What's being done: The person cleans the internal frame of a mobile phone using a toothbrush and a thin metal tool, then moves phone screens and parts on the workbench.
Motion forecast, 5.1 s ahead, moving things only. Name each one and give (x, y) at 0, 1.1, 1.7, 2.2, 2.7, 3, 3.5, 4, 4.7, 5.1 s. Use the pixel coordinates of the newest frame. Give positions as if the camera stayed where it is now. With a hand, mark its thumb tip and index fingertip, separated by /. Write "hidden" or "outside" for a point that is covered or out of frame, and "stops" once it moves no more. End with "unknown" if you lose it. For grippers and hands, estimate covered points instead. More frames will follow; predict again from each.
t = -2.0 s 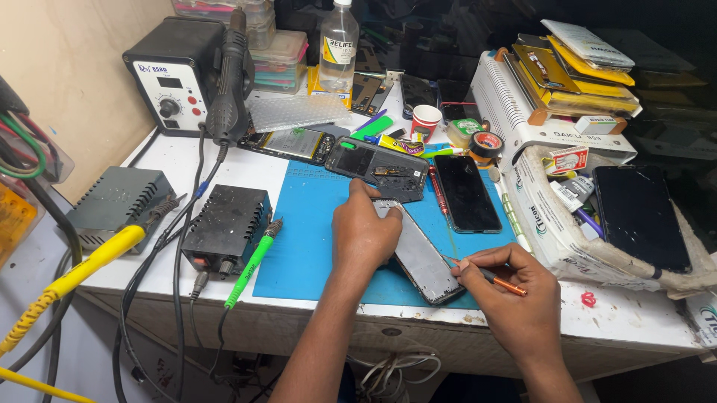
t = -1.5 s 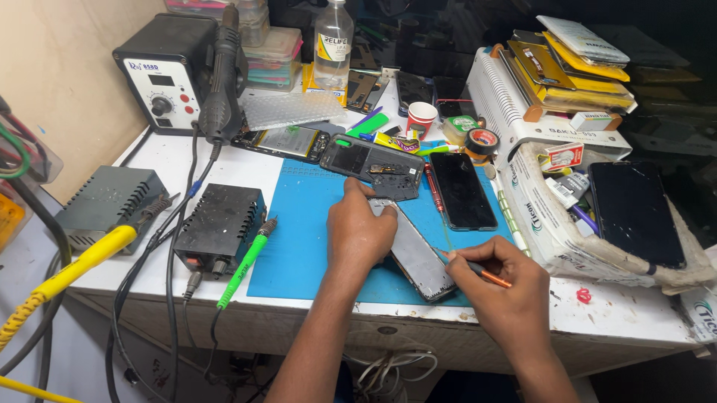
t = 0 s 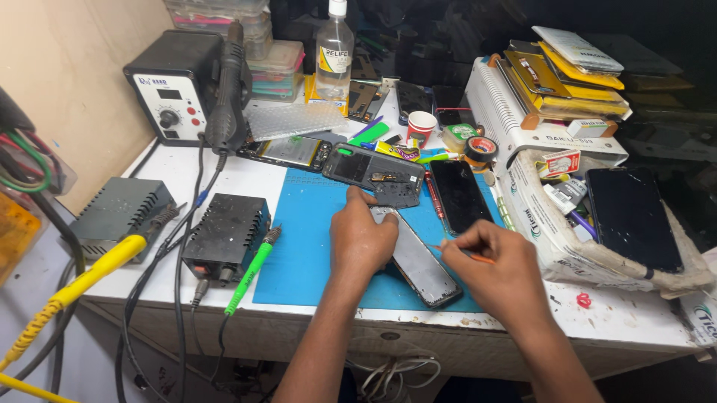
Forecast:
thin metal tool with orange handle: (465, 254) (457, 256) (467, 268) (457, 251) (445, 246) (458, 257) (458, 262) (458, 263) (471, 274) (460, 261)
left hand: (391, 216)/(369, 203) (393, 215)/(369, 202) (390, 215)/(372, 207) (385, 211)/(374, 208) (385, 212)/(374, 212) (388, 213)/(376, 213) stops
right hand: (446, 247)/(455, 253) (432, 248)/(445, 253) (445, 262)/(452, 265) (436, 243)/(444, 249) (428, 239)/(435, 243) (439, 252)/(448, 258) (438, 255)/(446, 260) (437, 254)/(446, 260) (445, 265)/(454, 267) (440, 254)/(446, 258)

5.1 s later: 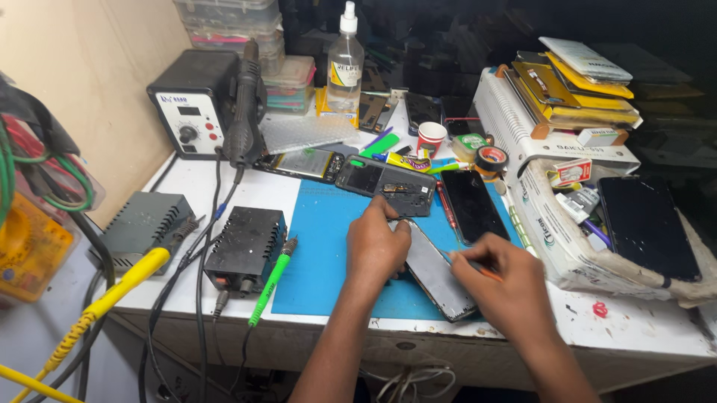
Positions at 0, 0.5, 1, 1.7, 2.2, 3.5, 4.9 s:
thin metal tool with orange handle: (474, 266) (465, 254) (442, 230) (448, 231) (462, 255) (504, 320) (462, 253)
right hand: (454, 260)/(460, 263) (448, 250)/(458, 253) (429, 228)/(438, 228) (431, 229)/(438, 226) (441, 247)/(450, 245) (472, 299)/(483, 299) (441, 245)/(448, 245)

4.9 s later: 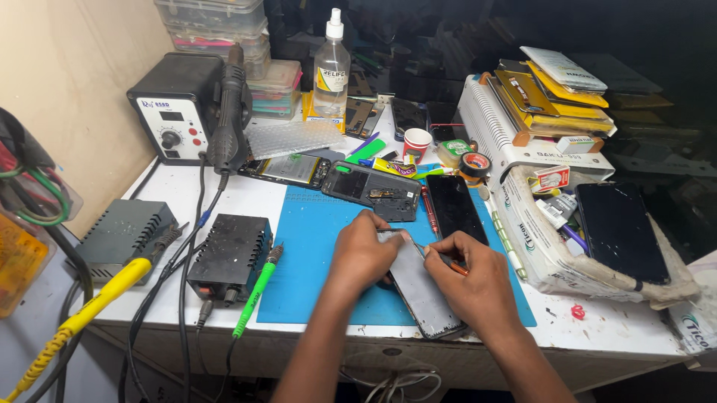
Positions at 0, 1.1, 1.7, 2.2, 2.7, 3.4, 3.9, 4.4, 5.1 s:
gray phone internal frame: (418, 283) (374, 274) stops
thin metal tool with orange handle: (448, 262) (460, 272) (465, 281) (470, 283) (458, 274) (433, 245) (442, 252) (444, 251) (435, 245)
left hand: (404, 232)/(385, 233) (410, 255)/(367, 215) (415, 282)/(391, 226) (416, 284)/(391, 231) (416, 286)/(392, 234) (415, 285)/(390, 236) (413, 284)/(387, 238) (413, 284)/(385, 244) (412, 284)/(385, 245)
right hand: (428, 254)/(435, 253) (440, 264)/(444, 261) (446, 277)/(450, 268) (447, 278)/(452, 274) (436, 264)/(442, 264) (414, 239)/(417, 237) (424, 247)/(429, 245) (422, 243)/(426, 242) (414, 242)/(415, 238)

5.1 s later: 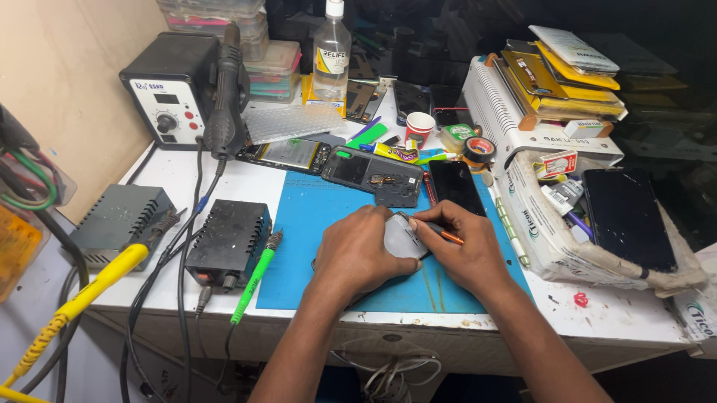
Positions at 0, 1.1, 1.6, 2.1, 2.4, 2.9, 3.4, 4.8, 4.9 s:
gray phone internal frame: (374, 255) (377, 264) (409, 283) (419, 292) (420, 293) (415, 281) (415, 281) (378, 257) (378, 258)
thin metal tool with orange handle: (437, 229) (473, 266) (476, 262) (471, 279) (453, 269) (481, 248) (502, 213) stops
white and green toothbrush: (507, 223) (507, 223) (507, 223) (507, 223) (507, 223) (507, 223) (506, 218) (437, 241) (400, 246)
left hand: (414, 268)/(387, 230) (409, 258)/(383, 216) (407, 256)/(387, 224) (408, 268)/(385, 221) (407, 268)/(382, 222) (400, 260)/(372, 218) (403, 257)/(371, 210) (330, 207)/(396, 204) (330, 208)/(393, 201)
right hand: (416, 227)/(417, 223) (449, 254)/(451, 254) (446, 247)/(450, 249) (449, 266)/(451, 268) (434, 253)/(441, 257) (444, 233)/(447, 226) (524, 241)/(533, 240) (454, 264)/(443, 230) (416, 275)/(404, 232)

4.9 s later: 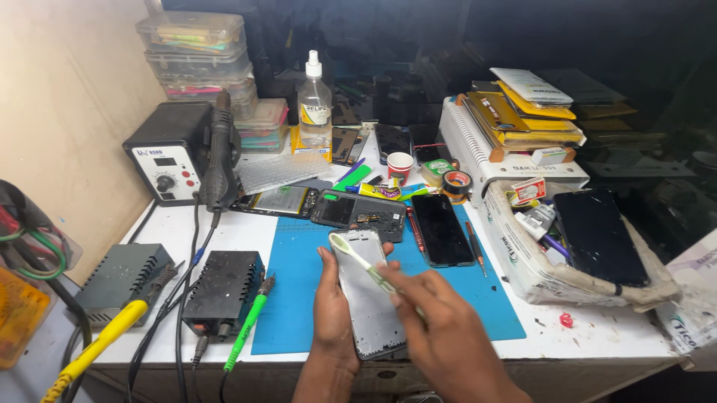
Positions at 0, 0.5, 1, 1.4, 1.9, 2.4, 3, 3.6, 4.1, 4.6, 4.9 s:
gray phone internal frame: (367, 293) (368, 293) (376, 292) (388, 292) (378, 282) (384, 288) (372, 286) stops
white and green toothbrush: (383, 281) (416, 253) (454, 317) (433, 273) (470, 276) (429, 229) (499, 361) (477, 402) (449, 371) (374, 248) (399, 352)
left hand: (319, 249)/(378, 237) (326, 252)/(375, 236) (330, 250)/(381, 240) (337, 250)/(384, 232) (332, 242)/(380, 232) (345, 240)/(393, 235) (323, 247)/(369, 232) (318, 247)/(360, 231) (318, 246)/(360, 231) (318, 249)/(351, 222) (317, 248)/(358, 228)
right hand: (404, 306)/(389, 266) (422, 276)/(412, 255) (480, 344)/(459, 313) (454, 301)/(440, 273) (487, 311)/(473, 285) (441, 256)/(429, 231) (522, 392)/(507, 362) outside/(498, 377) outside/(478, 390) (384, 266)/(375, 245) (447, 366)/(453, 352)

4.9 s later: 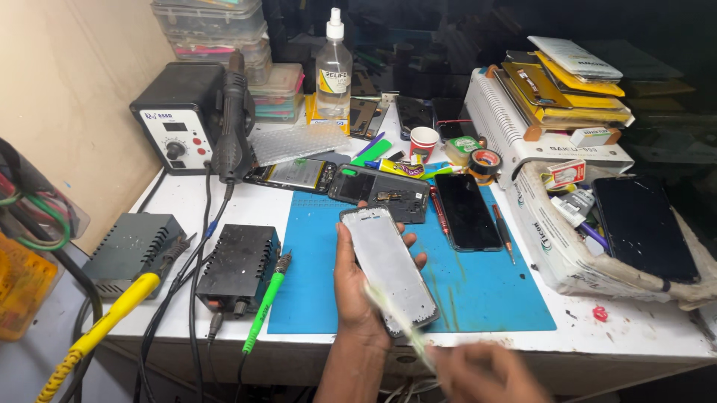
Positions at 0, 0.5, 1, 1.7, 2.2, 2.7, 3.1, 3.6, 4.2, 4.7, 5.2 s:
gray phone internal frame: (389, 270) (384, 267) (392, 265) (434, 188) (448, 205) (432, 210) (430, 209) (430, 207) (430, 207) (427, 206) (422, 203)
white and green toothbrush: (416, 338) (513, 322) (523, 233) hidden hidden hidden hidden hidden hidden hidden hidden
left hand: (337, 227)/(380, 209) (329, 231)/(360, 202) (333, 235)/(392, 214) (343, 134)/(420, 164) (421, 148)/(471, 164) (409, 150)/(465, 175) (405, 151)/(462, 171) (410, 150)/(457, 174) (413, 150)/(456, 175) (409, 151)/(454, 175) (406, 148)/(453, 174)
right hand: (466, 355)/(473, 342) (534, 360)/(529, 338) (487, 312)/(492, 270) (485, 136)/(466, 137) (462, 132)/(450, 136) (476, 140)/(446, 136) (474, 141)/(453, 134) (451, 153)/(445, 149) (450, 156)/(448, 151) (450, 160)/(447, 150) (459, 149)/(454, 137)

